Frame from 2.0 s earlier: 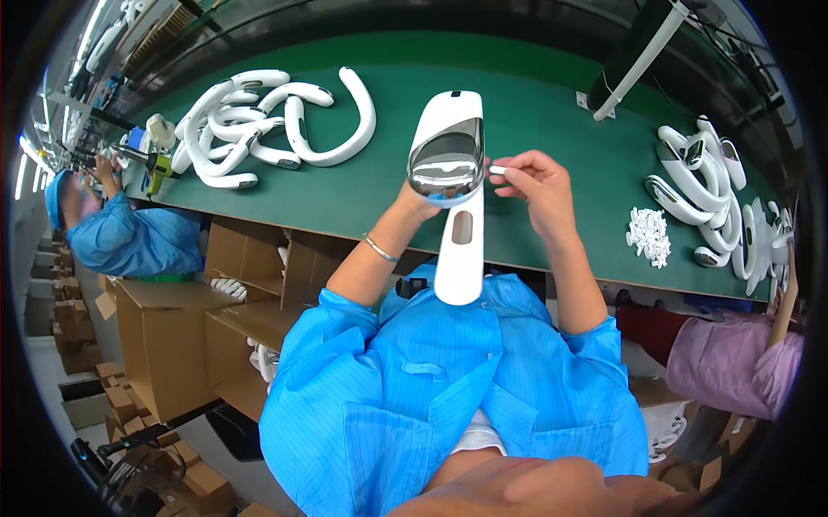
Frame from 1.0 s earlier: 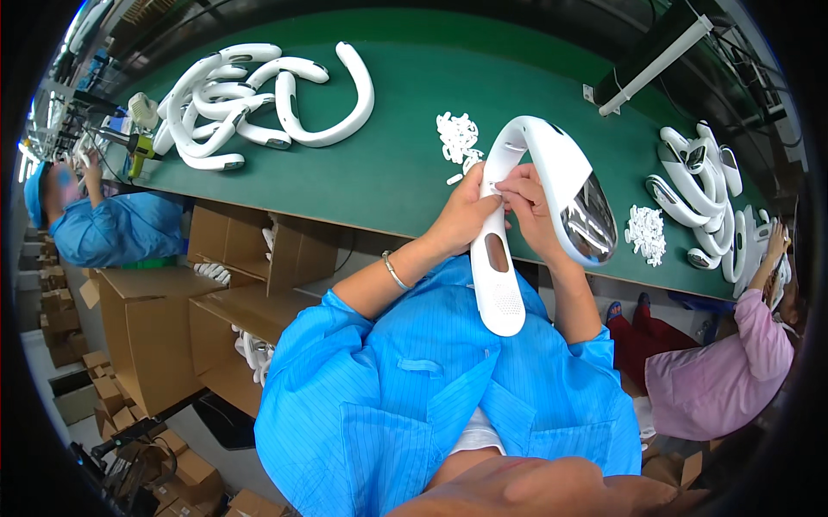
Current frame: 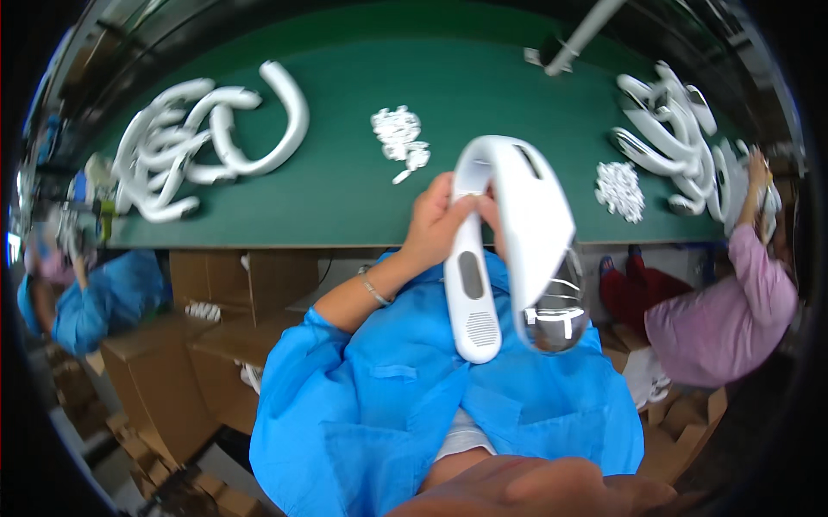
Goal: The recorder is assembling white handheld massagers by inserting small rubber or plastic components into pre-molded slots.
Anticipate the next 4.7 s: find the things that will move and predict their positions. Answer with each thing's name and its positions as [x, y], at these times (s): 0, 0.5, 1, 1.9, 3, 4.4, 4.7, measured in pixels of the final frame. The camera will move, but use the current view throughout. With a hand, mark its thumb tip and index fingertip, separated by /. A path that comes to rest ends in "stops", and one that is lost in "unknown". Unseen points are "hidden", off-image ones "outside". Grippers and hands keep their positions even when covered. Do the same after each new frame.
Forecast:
white U-shaped massager: [484, 155] [497, 134] [538, 161] [508, 158] [518, 171] [704, 169] [721, 183]
small white plug: hidden hidden [594, 172] [542, 183] hidden hidden hidden
left hand: [471, 199]/[477, 183] [507, 182]/[502, 176] [551, 177]/[547, 161] [518, 170]/[513, 153] [517, 180]/[522, 162] [360, 97]/[355, 83] [321, 117]/[312, 105]
right hand: [483, 202]/[477, 182] [592, 186]/[602, 181] [597, 179]/[598, 172] [535, 190]/[535, 179] [527, 186]/[531, 167] [714, 178]/[710, 180] [726, 200]/[735, 195]

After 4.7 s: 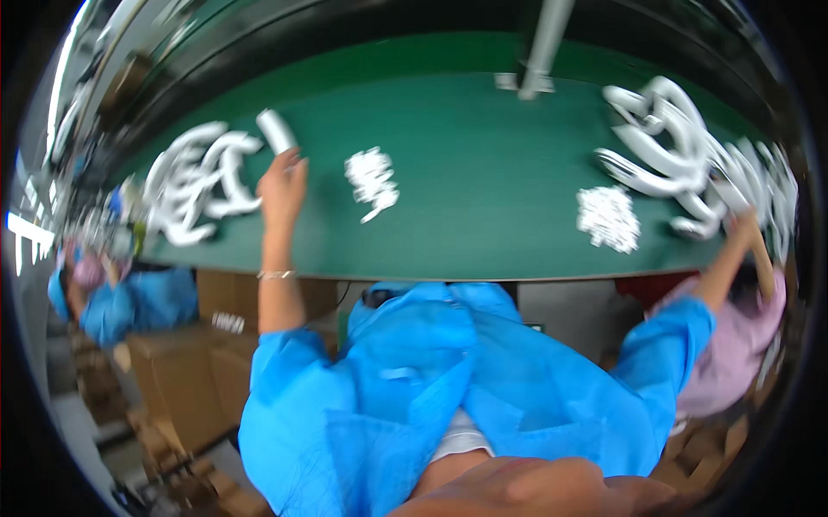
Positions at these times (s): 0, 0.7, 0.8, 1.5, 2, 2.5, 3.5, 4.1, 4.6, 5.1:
white U-shaped massager: [265, 194] [259, 176] [258, 188] [185, 173] [173, 183] [374, 186] [428, 200] [437, 201] [417, 199] [302, 202]
small white plug: hidden hidden hidden hidden hidden [514, 162] [440, 239] hidden hidden hidden
left hand: [304, 161]/[297, 150] [281, 160]/[269, 154] [278, 166]/[267, 162] [257, 154]/[243, 143] [234, 140]/[206, 124] [390, 132]/[404, 128] [435, 198]/[454, 213] [447, 227]/[458, 206] [430, 226]/[432, 198] [344, 201]/[353, 183]
right hand: [740, 210]/[749, 203] [611, 198]/[606, 181] [612, 200]/[609, 186] [606, 188]/[610, 184] [624, 179]/[625, 173] [519, 169]/[515, 151] [454, 244]/[451, 243] [456, 234]/[462, 217] [446, 228]/[443, 212] [405, 201]/[406, 194]

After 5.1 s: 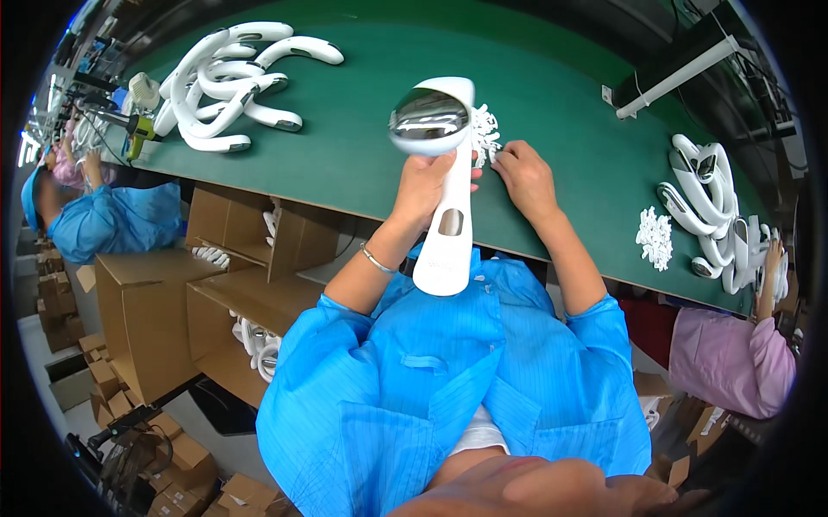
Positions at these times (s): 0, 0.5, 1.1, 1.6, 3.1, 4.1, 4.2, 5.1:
white U-shaped massager: [458, 129] [497, 149] [531, 162] [537, 172] [542, 170] [538, 182] [540, 182] [547, 190]
small white plug: hidden [540, 158] [535, 180] hidden [540, 191] hidden hidden hidden
left hand: [453, 147]/[460, 132] [503, 156]/[504, 147] [535, 186]/[536, 161] [540, 191]/[543, 170] [526, 179]/[544, 177] [538, 206]/[544, 184] [537, 201]/[544, 183] [548, 190]/[552, 186]
right hand: [498, 168]/[501, 160] [550, 165]/[543, 161] [544, 182]/[542, 178] [546, 193]/[544, 186] [545, 204]/[550, 203] [537, 218]/[543, 207] [547, 206]/[544, 220] [556, 194]/[552, 181]

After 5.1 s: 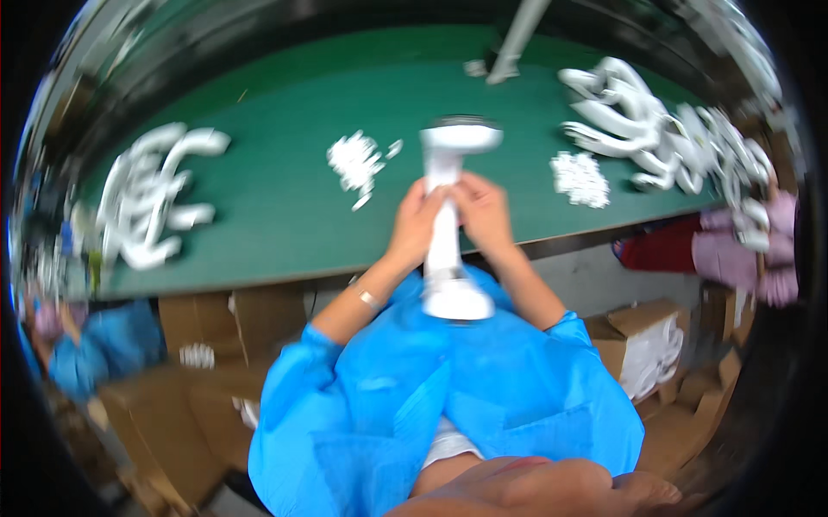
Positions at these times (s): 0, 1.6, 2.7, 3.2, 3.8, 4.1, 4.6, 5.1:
white U-shaped massager: [441, 187] [706, 181] hidden hidden hidden hidden hidden hidden
white U-shaped massager: hidden [114, 235] [227, 158] [374, 128] [410, 148] [424, 154] [430, 167] [451, 152]
small white plug: hidden hidden [406, 135] [403, 182] [408, 199] [417, 201] hidden hidden
left hand: [440, 187]/[446, 181] [111, 273]/[106, 279] [227, 134]/[232, 132] [388, 165]/[379, 143] [389, 176]/[411, 169] [400, 185]/[409, 170] [427, 200]/[426, 173] [449, 189]/[452, 176]
right hand: [450, 187]/[444, 176] [686, 161]/[688, 158] [409, 136]/[406, 137] [416, 178]/[406, 176] [415, 198]/[413, 194] [425, 198]/[423, 196] [449, 198]/[445, 188] [470, 192]/[472, 180]

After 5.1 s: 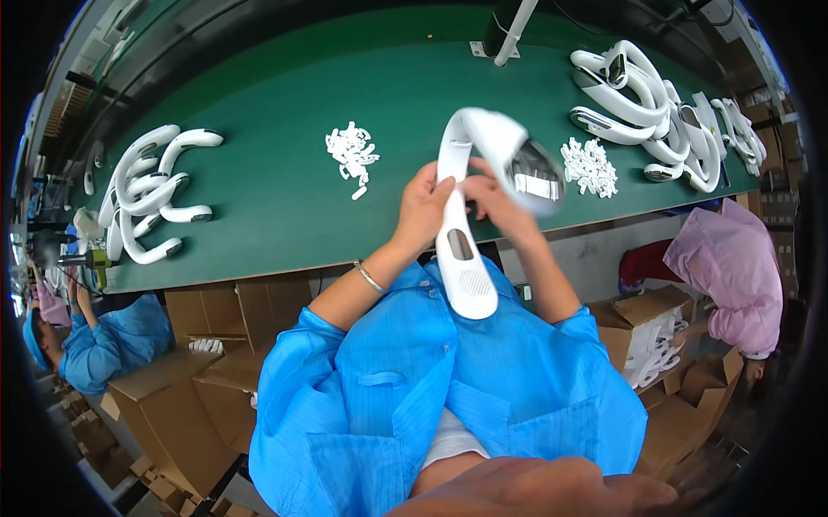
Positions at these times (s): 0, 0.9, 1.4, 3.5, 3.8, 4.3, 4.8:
white U-shaped massager: [455, 140] [471, 143] [473, 152] [482, 150] [462, 149] [732, 153] [705, 155]
left hand: [453, 179]/[457, 165] [474, 161]/[474, 157] [482, 173]/[474, 152] [477, 163]/[482, 162] [470, 144]/[468, 141] [458, 95]/[457, 82] [257, 148]/[254, 142]
right hand: [476, 181]/[478, 168] [564, 144]/[561, 136] [485, 164]/[485, 159] [492, 165]/[490, 157] [492, 185]/[484, 172] [724, 165]/[723, 163] [707, 165]/[717, 152]

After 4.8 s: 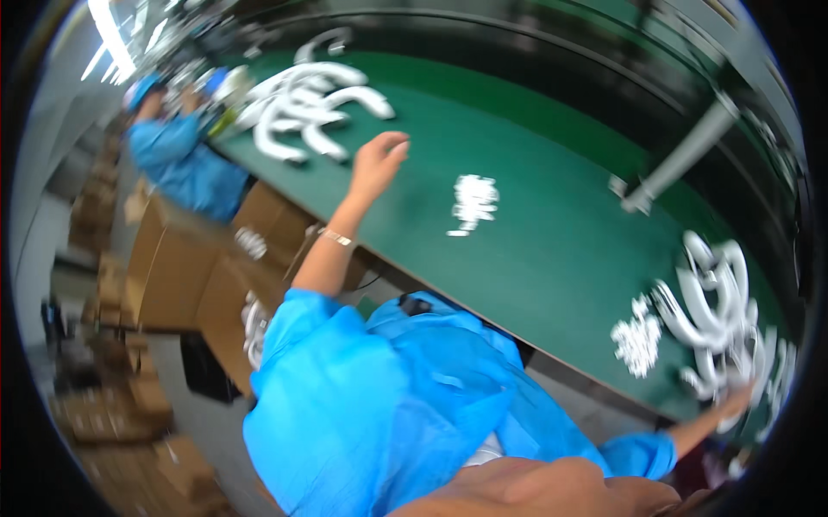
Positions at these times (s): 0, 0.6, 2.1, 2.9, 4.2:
white U-shaped massager: [317, 39] [315, 36] [446, 139] [389, 87] [438, 147]
left hand: [404, 145]/[404, 139] [317, 45]/[313, 44] [391, 198]/[396, 176] [397, 119]/[377, 92] [425, 162]/[431, 133]
right hand: [739, 391]/[754, 383] [658, 301]/[661, 295] [493, 194]/[494, 195] [492, 172]/[490, 164] [452, 194]/[448, 189]

